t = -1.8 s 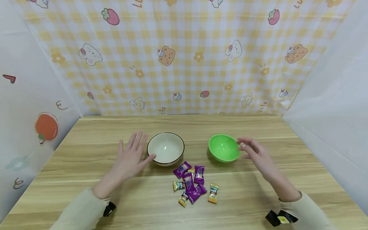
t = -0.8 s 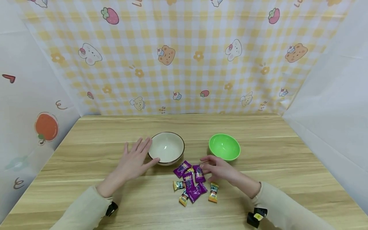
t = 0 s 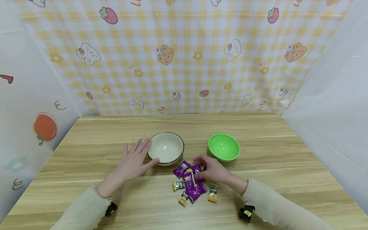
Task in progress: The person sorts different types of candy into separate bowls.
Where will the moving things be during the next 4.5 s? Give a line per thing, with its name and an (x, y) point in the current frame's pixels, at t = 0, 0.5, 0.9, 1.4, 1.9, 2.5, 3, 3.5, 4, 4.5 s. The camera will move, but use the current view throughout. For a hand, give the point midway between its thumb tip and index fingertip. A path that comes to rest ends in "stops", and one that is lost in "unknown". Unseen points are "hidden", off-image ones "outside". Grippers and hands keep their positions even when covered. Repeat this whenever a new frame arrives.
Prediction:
purple wrapped candy: (198, 172) (196, 172) (197, 172) (200, 167) (200, 160) (192, 149) (183, 144) (166, 153) stops
right hand: (193, 170) (191, 172) (192, 170) (196, 164) (195, 155) (187, 144) (179, 139) (172, 135) (178, 136) (187, 153)

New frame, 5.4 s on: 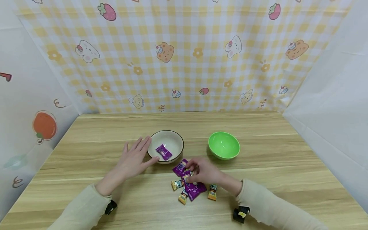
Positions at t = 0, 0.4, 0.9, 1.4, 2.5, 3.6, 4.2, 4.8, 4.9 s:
purple wrapped candy: (189, 181) (188, 178) (190, 178) (195, 174) (188, 149) (167, 152) stops
right hand: (184, 176) (183, 177) (187, 177) (191, 173) (185, 146) (185, 147) (195, 172) (198, 189) (197, 190)

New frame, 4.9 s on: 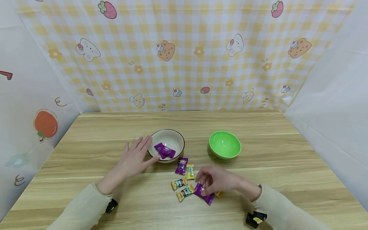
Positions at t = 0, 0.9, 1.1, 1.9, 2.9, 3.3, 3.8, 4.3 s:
purple wrapped candy: (204, 194) (204, 188) (204, 186) (203, 171) (186, 147) (178, 141) (166, 146) (166, 146)
right hand: (198, 190) (197, 188) (197, 185) (199, 169) (183, 142) (178, 138) (185, 143) (186, 153)

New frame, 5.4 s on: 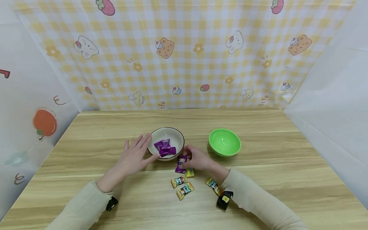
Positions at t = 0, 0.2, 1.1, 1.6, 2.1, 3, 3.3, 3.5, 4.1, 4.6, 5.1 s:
purple wrapped candy: (182, 164) (183, 164) (189, 159) (193, 155) (193, 144) (164, 142) stops
right hand: (179, 160) (179, 161) (185, 157) (189, 152) (190, 141) (174, 138) (178, 136) (185, 133) (213, 139) (226, 142) (228, 143)

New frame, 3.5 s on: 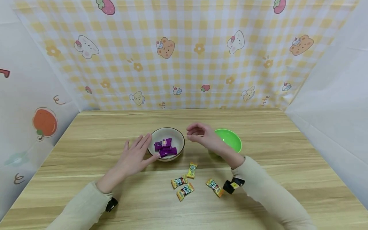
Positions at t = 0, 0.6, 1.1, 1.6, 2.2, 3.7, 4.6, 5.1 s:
yellow wrapped candy: (179, 182) (179, 182) (179, 182) (179, 182) (179, 182) (179, 180) (185, 175) (195, 159)
right hand: (185, 134) (213, 140) (226, 142) stops

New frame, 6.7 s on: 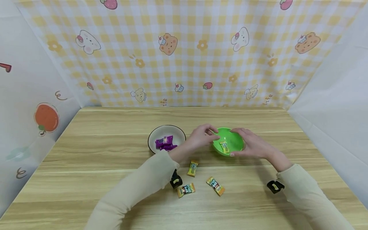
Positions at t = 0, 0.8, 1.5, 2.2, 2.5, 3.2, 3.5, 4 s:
yellow wrapped candy: (216, 186) (216, 186) (216, 187) (217, 186) (214, 184) (211, 177) (209, 168) (210, 154)
left hand: (217, 136) (213, 173) (215, 182) (214, 187) (212, 187) (210, 181) (209, 171) (210, 154)

